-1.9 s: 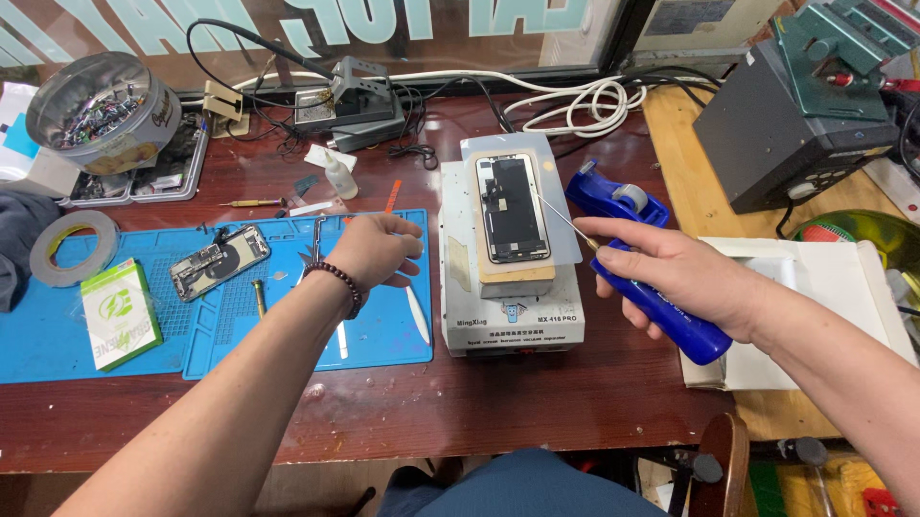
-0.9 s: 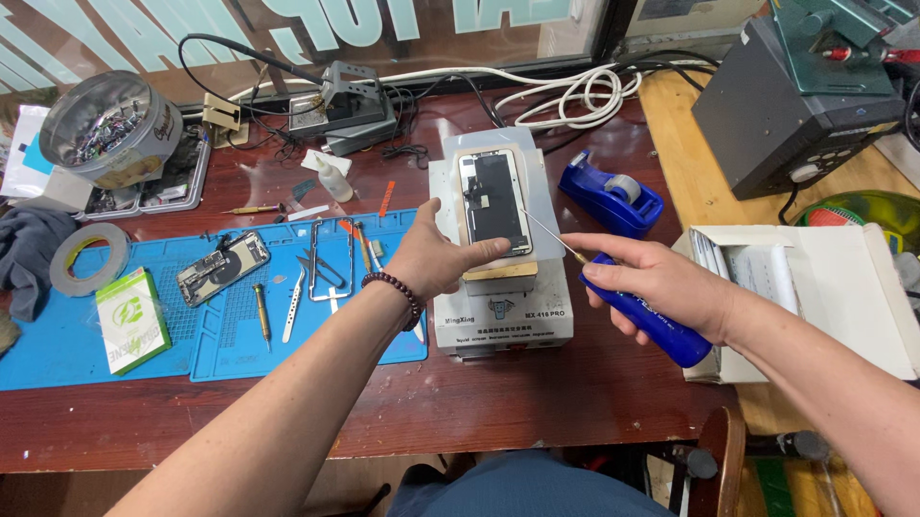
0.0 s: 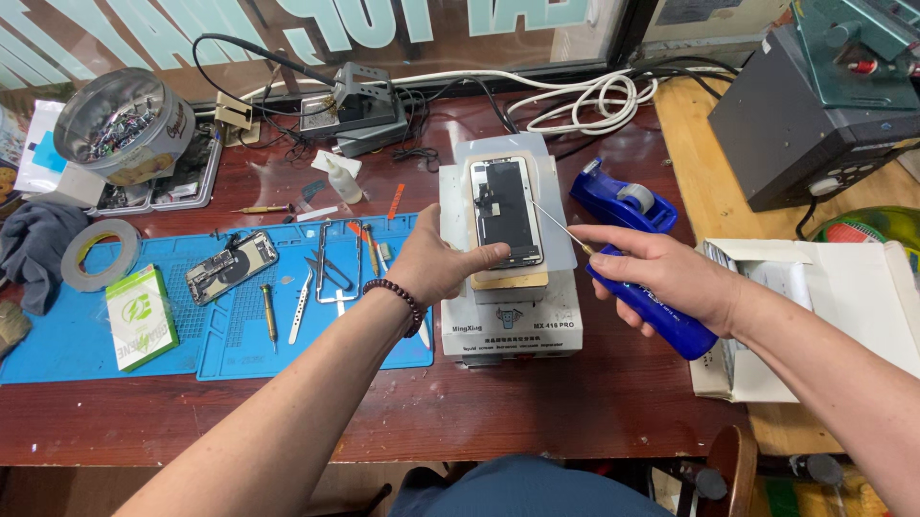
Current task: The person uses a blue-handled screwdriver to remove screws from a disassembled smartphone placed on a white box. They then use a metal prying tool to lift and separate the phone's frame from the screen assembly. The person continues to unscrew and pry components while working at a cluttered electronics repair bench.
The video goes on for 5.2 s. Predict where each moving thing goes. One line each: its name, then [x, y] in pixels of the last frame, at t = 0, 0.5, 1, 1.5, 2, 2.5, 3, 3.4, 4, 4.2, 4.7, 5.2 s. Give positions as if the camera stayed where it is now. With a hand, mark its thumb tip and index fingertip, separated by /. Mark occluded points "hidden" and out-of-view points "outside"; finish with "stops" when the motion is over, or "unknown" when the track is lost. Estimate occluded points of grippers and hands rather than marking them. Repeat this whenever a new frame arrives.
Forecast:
blue-handled tool with thin metal shaft: [650, 302] [652, 304] [650, 304] [644, 292] [645, 285] stops
left hand: [507, 252]/[455, 211] [537, 269]/[518, 246] [573, 273]/[552, 231] [569, 254]/[551, 218] [548, 266]/[558, 209] [568, 277]/[557, 218] [573, 275]/[559, 218] [571, 275]/[557, 218] [572, 280]/[558, 219] stops
right hand: [589, 261]/[566, 232] [590, 265]/[567, 234] [587, 264]/[568, 235] [584, 252]/[569, 225] [583, 244]/[570, 221] stops

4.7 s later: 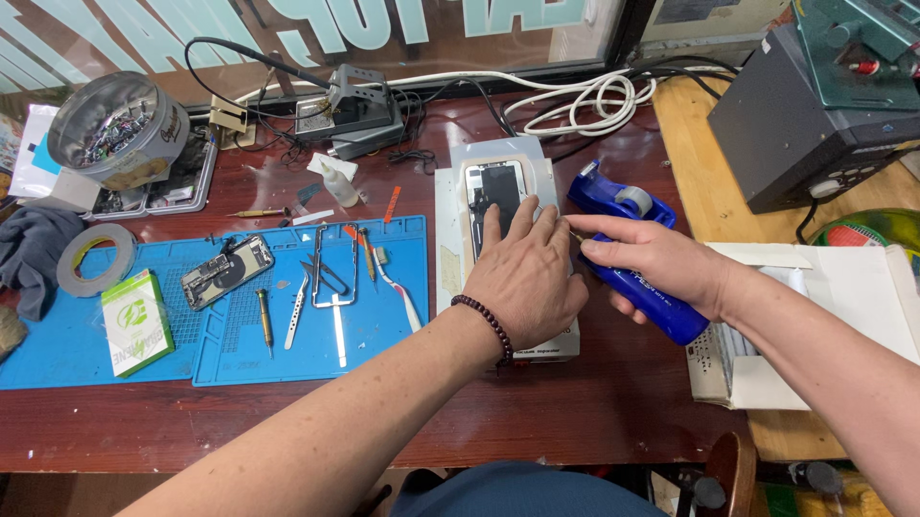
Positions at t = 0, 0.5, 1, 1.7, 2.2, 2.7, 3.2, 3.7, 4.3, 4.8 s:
blue-handled tool with thin metal shaft: [643, 287] [643, 287] [645, 288] [645, 282] [678, 309] [670, 266] [712, 259] [643, 201] [345, 250] [233, 310]
left hand: [570, 285]/[554, 223] [570, 288]/[557, 224] [569, 292]/[557, 224] [568, 265]/[568, 221] [509, 241]/[507, 263] [474, 209]/[474, 239] [491, 258]/[495, 281] [419, 205]/[434, 226] [239, 241]/[275, 262] [253, 274]/[256, 281]
right hand: [580, 245]/[566, 223] [582, 245]/[568, 225] [583, 246]/[569, 224] [590, 231]/[568, 212] [612, 293]/[560, 262] [607, 261]/[559, 232] [647, 283]/[586, 251] [559, 231]/[523, 196] [286, 249]/[298, 219] [327, 209]/[330, 199]

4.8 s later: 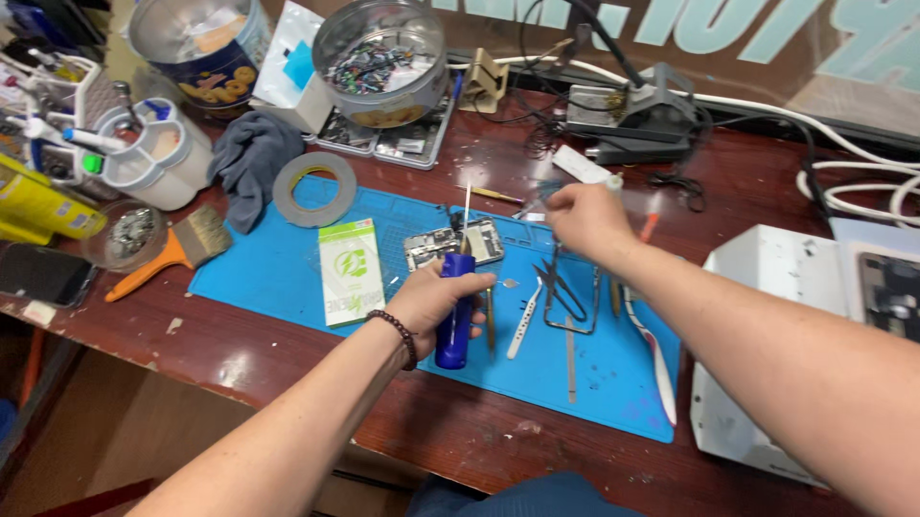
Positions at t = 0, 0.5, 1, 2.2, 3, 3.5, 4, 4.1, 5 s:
blue-handled tool with thin metal shaft: [454, 306] [455, 307] [472, 299] [762, 359] [743, 383] [727, 378] [731, 387] stops
small thin metal prying blade: [548, 190] [544, 191] hidden outside outside [910, 294] [903, 291] stops
left hand: [492, 277]/[480, 280] [487, 262]/[481, 277] [492, 237]/[496, 262] [815, 270]/[805, 278] [803, 315]/[774, 316] [774, 323]/[754, 322] stops
right hand: [551, 215]/[552, 203] [556, 202]/[553, 186] [551, 191]/[556, 178] outside/[843, 266] outside [893, 288]/[880, 280] [888, 286]/[877, 279] [885, 288]/[875, 281] [879, 289]/[869, 281]

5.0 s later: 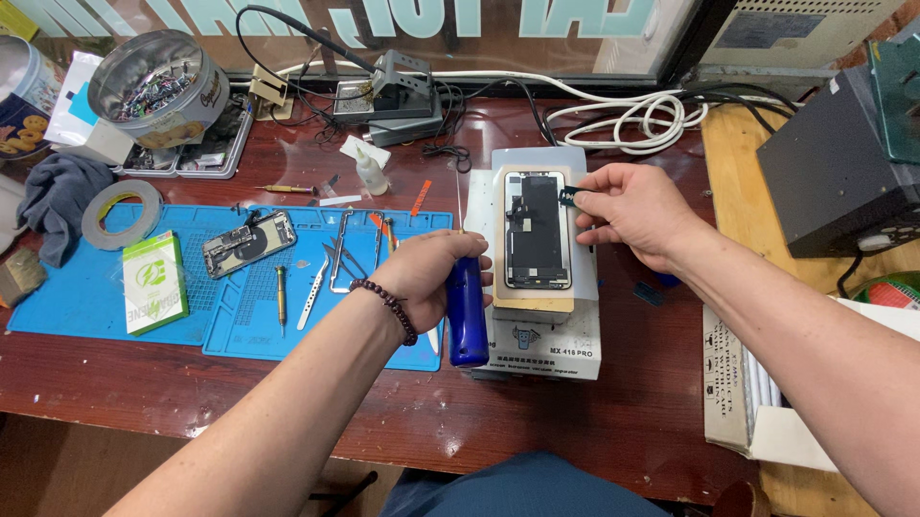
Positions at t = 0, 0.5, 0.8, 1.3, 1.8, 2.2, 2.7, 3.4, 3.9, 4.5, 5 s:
blue-handled tool with thin metal shaft: [466, 302] [466, 301] [465, 301] [465, 301] [466, 302] [465, 302] [437, 296] [438, 306] [443, 302] [487, 239] [646, 263]
small thin metal prying blade: [569, 195] [570, 194] [570, 195] [569, 196] [569, 198] [577, 192] [627, 259] [623, 266] stops
left hand: [481, 242]/[484, 246] [482, 241]/[485, 245] [481, 242]/[484, 246] [481, 243]/[484, 246] [482, 243]/[482, 247] [478, 242]/[481, 246] [458, 232]/[459, 244] [456, 242]/[457, 254] [459, 239]/[460, 251] [474, 164]/[481, 174] [544, 150]/[553, 175]
right hand: [577, 199]/[575, 194] [578, 198]/[575, 196] [577, 198]/[576, 197] [577, 199]/[575, 198] [578, 201]/[575, 200] [585, 194]/[583, 192] [631, 258]/[633, 254] [562, 207]/[572, 211] [592, 189]/[579, 184] [656, 202]/[640, 195] [584, 255]/[557, 171]

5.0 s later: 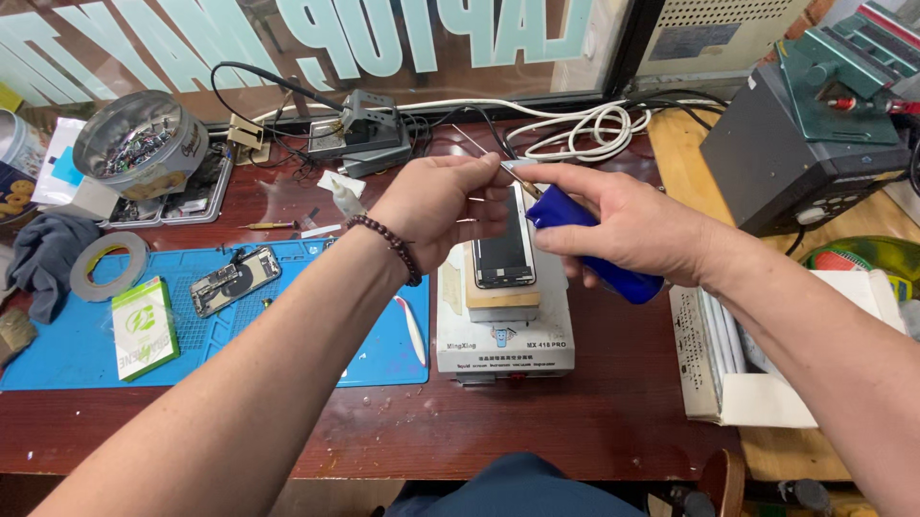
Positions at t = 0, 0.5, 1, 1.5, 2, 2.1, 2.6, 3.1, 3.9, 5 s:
blue-handled tool with thin metal shaft: [592, 244] [614, 234] [591, 254] [655, 377] [618, 375] [622, 366] [623, 358] [632, 279] [631, 222] [610, 311]
left hand: [495, 158]/[506, 180] [506, 196]/[513, 179] [494, 209]/[492, 215] [529, 346]/[539, 341] [561, 293]/[571, 319] [560, 291]/[568, 315] [557, 302]/[571, 312] [472, 223]/[476, 235] [454, 210]/[455, 214] [472, 198]/[469, 205]
right hand: [536, 242]/[507, 174] [574, 189]/[558, 180] [571, 195]/[543, 180] [618, 305]/[612, 326] [590, 315]/[577, 327] [592, 307]/[580, 318] [602, 300]/[578, 267] [585, 232]/[575, 208] [576, 188]/[565, 182] [567, 267]/[579, 280]

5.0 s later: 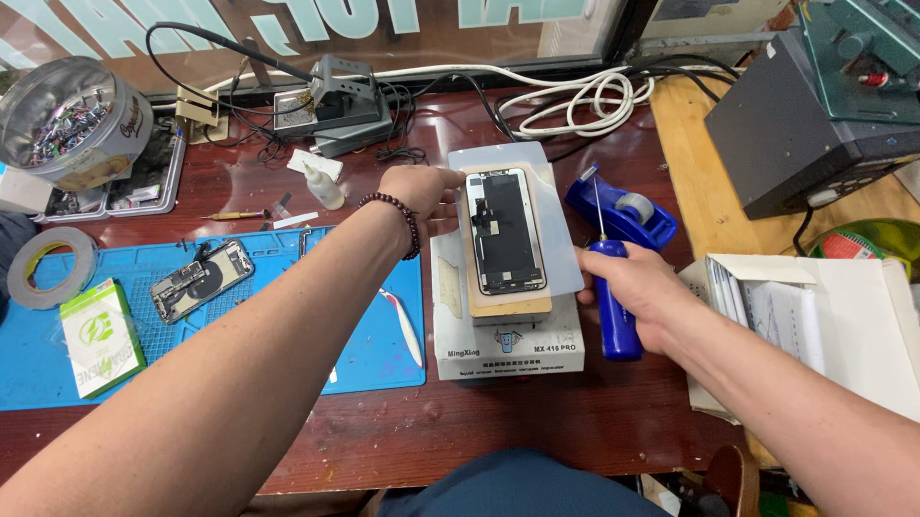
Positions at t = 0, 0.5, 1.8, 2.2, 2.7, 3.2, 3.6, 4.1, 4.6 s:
blue-handled tool with thin metal shaft: [614, 297] [622, 358] [610, 371] [624, 364] [613, 307] [611, 304] [610, 307] [591, 208] [581, 188]
left hand: [463, 175]/[458, 183] [463, 174]/[457, 178] [467, 177]/[464, 181] [466, 174]/[461, 182] [473, 169]/[466, 168] stops
right hand: [568, 252]/[580, 263] [593, 306]/[601, 319] [604, 317]/[592, 324] [598, 319]/[600, 325] [573, 274]/[587, 249] [571, 272]/[587, 244] [571, 275]/[588, 246] [548, 176]/[565, 159] [536, 168]/[549, 141]

